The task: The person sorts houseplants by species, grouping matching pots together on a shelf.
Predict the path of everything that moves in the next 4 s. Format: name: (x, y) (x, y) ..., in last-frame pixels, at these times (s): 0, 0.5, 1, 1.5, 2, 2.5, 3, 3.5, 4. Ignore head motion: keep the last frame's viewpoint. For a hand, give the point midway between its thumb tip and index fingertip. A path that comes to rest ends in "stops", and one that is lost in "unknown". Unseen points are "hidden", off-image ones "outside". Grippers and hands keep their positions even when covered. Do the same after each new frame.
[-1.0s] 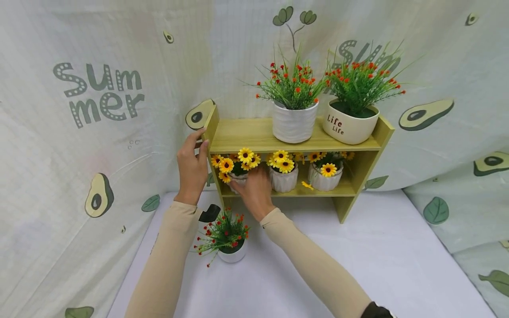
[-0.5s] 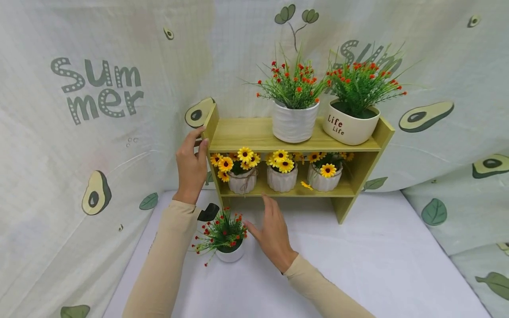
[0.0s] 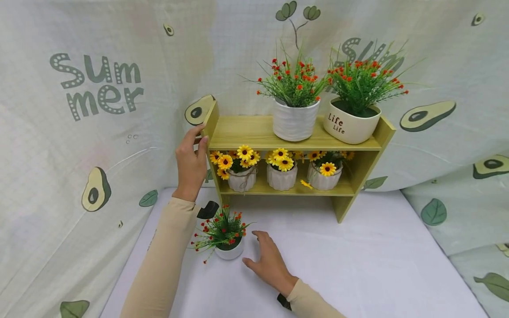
smooth white pot with red flowers: (227, 238) (227, 238) (225, 237) (235, 240) (256, 248) (274, 235) (272, 190) (253, 137) (239, 114)
right hand: (248, 248) (235, 246) (227, 241) (238, 244) (260, 254) (276, 238) (275, 199) (255, 143) (243, 131)

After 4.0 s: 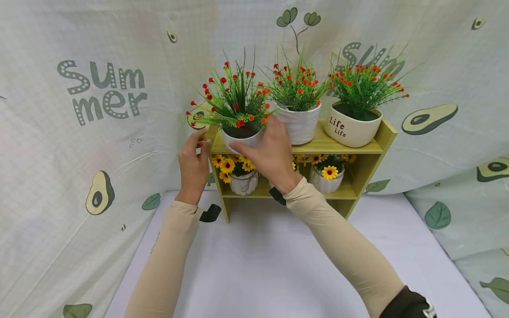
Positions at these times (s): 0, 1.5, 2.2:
right hand: (245, 134) (246, 121) (260, 174)

